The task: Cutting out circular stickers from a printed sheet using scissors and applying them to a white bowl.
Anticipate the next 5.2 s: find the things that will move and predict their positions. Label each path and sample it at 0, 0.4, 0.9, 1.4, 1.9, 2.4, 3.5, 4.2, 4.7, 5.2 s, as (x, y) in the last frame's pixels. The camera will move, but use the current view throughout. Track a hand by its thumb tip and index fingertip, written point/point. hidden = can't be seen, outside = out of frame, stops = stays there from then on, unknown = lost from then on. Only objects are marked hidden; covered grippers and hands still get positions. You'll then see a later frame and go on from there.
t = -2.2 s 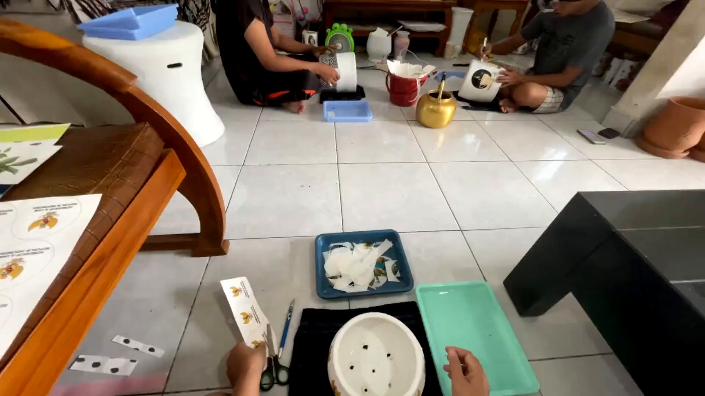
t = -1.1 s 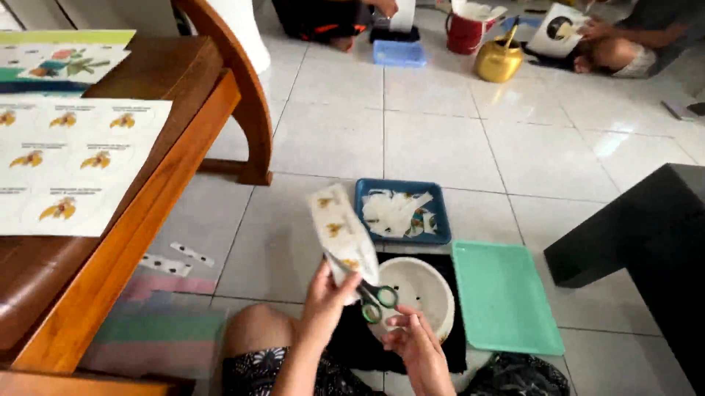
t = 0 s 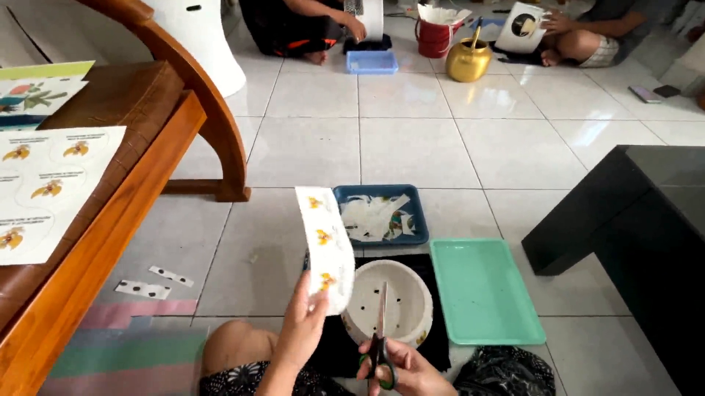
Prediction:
black scissors with green-lined handles: (379, 341) (396, 332) (383, 348) (386, 340) (388, 342) (394, 363) (393, 370) (387, 347) (399, 331) (410, 324)
white strip of golden eagle stickers: (327, 244) (336, 226) (382, 285) (383, 279) (381, 277) (373, 304) (366, 328) (261, 250) (237, 272) (237, 272)
single golden eagle sticker: hidden hidden hidden hidden hidden hidden hidden hidden (273, 267) (364, 256)
left hand: (328, 292)/(326, 267) (294, 278)/(292, 265) (328, 298)/(330, 281) (332, 299)/(332, 282) (330, 301)/(331, 284) (339, 324)/(348, 302) (348, 352)/(367, 324) (260, 268)/(253, 254) (258, 274)/(257, 270) (353, 275)/(347, 267)
right hand: (376, 364)/(360, 350) (403, 345)/(379, 335) (383, 371)/(368, 354) (385, 359)/(374, 351) (386, 361)/(378, 353) (391, 379)/(382, 369) (392, 387)/(387, 384) (390, 362)/(383, 360) (398, 342)/(390, 346) (411, 330)/(390, 330)

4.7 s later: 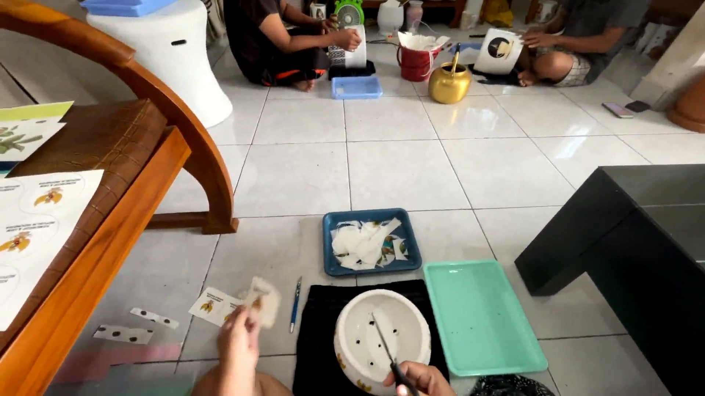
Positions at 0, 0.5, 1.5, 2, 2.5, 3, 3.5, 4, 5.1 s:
black scissors with green-lined handles: (394, 366) (406, 360) (419, 348) (413, 350) (412, 350) (410, 351) (410, 351) (403, 347) (403, 360)
single golden eagle sticker: (262, 301) (355, 289) (399, 311) (390, 309) (389, 312) (387, 311) (385, 321) (381, 316) (376, 321)
left hand: (246, 310)/(245, 305) (344, 311)/(338, 301) (404, 339)/(397, 346) (396, 338)/(389, 335) (389, 340)/(380, 339) (383, 337)/(376, 335) (380, 347)/(376, 344) (388, 334)/(377, 318) (378, 340)/(377, 323)
right hand: (394, 379)/(386, 384) (406, 367)/(385, 367) (417, 360)/(400, 365) (408, 362)/(400, 363) (409, 364)/(400, 365) (404, 364)/(398, 367) (408, 367)/(408, 343) (398, 362)/(406, 337) (401, 374)/(410, 320)

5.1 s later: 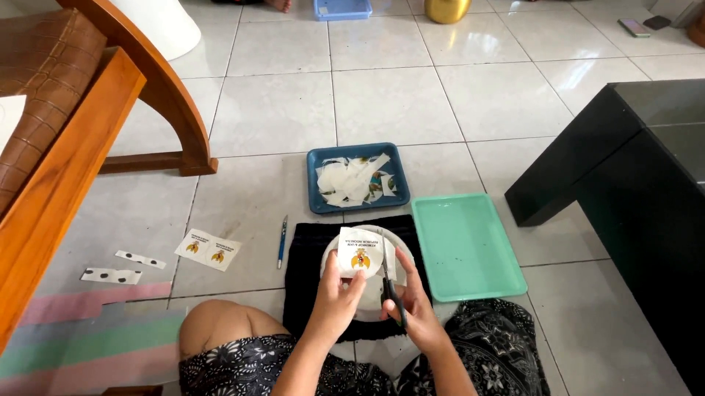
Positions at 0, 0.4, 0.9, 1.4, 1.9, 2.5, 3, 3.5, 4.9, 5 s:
single golden eagle sticker: (360, 252) (356, 259) (348, 261) (353, 255) (364, 258) (362, 257) (351, 255) (309, 233) (353, 239) (364, 242)
left hand: (362, 269)/(361, 254) (357, 277)/(360, 256) (343, 279)/(343, 258) (338, 265)/(339, 238) (363, 267)/(365, 251) (364, 268)/(363, 253) (350, 263)/(353, 245) (310, 240)/(316, 229) (350, 249)/(341, 230) (360, 251)/(351, 234)
right hand: (385, 300)/(396, 250) (384, 304)/(390, 254) (380, 307)/(386, 256) (386, 301)/(384, 258) (390, 300)/(388, 257) (388, 300)/(389, 261) (382, 302)/(382, 266) unknown

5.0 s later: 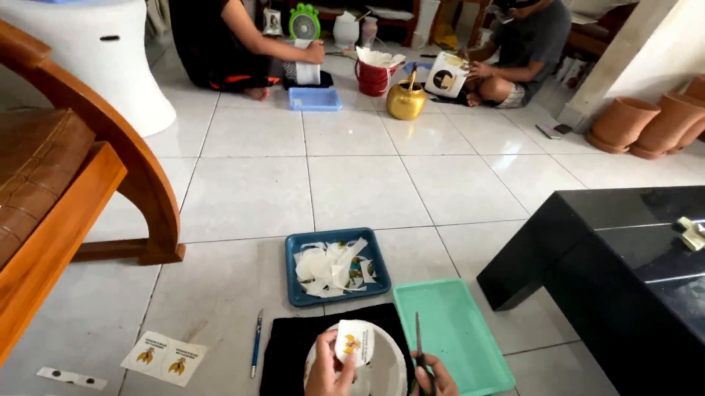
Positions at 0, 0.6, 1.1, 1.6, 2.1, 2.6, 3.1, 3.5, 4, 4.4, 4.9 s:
black scissors with green-lined handles: hidden (425, 357) (415, 360) (415, 361) (416, 362) (415, 362) (412, 362) (408, 367) (406, 369) (400, 372) (400, 381)

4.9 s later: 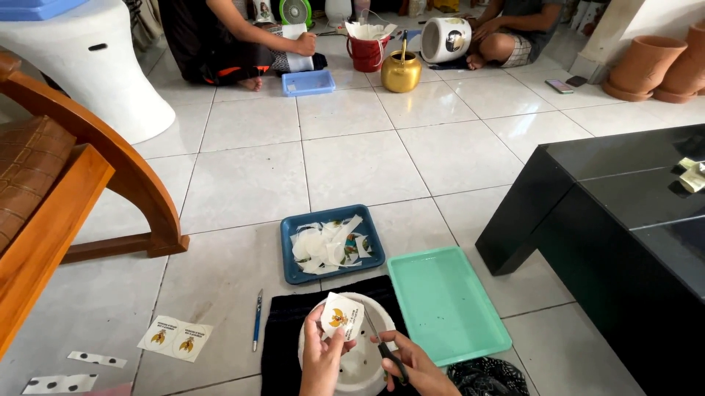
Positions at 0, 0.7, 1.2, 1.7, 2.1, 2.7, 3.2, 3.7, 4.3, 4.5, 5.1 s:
single golden eagle sticker: (342, 316) (354, 318) stops

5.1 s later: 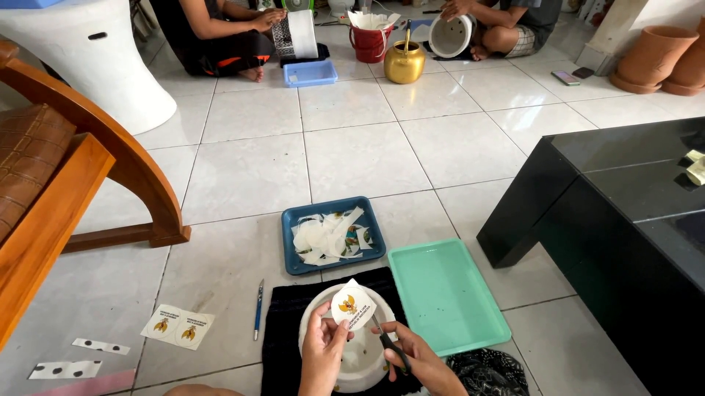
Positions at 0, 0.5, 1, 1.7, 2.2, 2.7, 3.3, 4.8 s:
right hand: (382, 342)/(370, 332) (383, 341)/(371, 331) (390, 339)/(372, 328) (391, 338)/(374, 325) (390, 343)/(377, 328) (388, 346)/(375, 331) (389, 346)/(376, 328) (382, 351)/(378, 318)

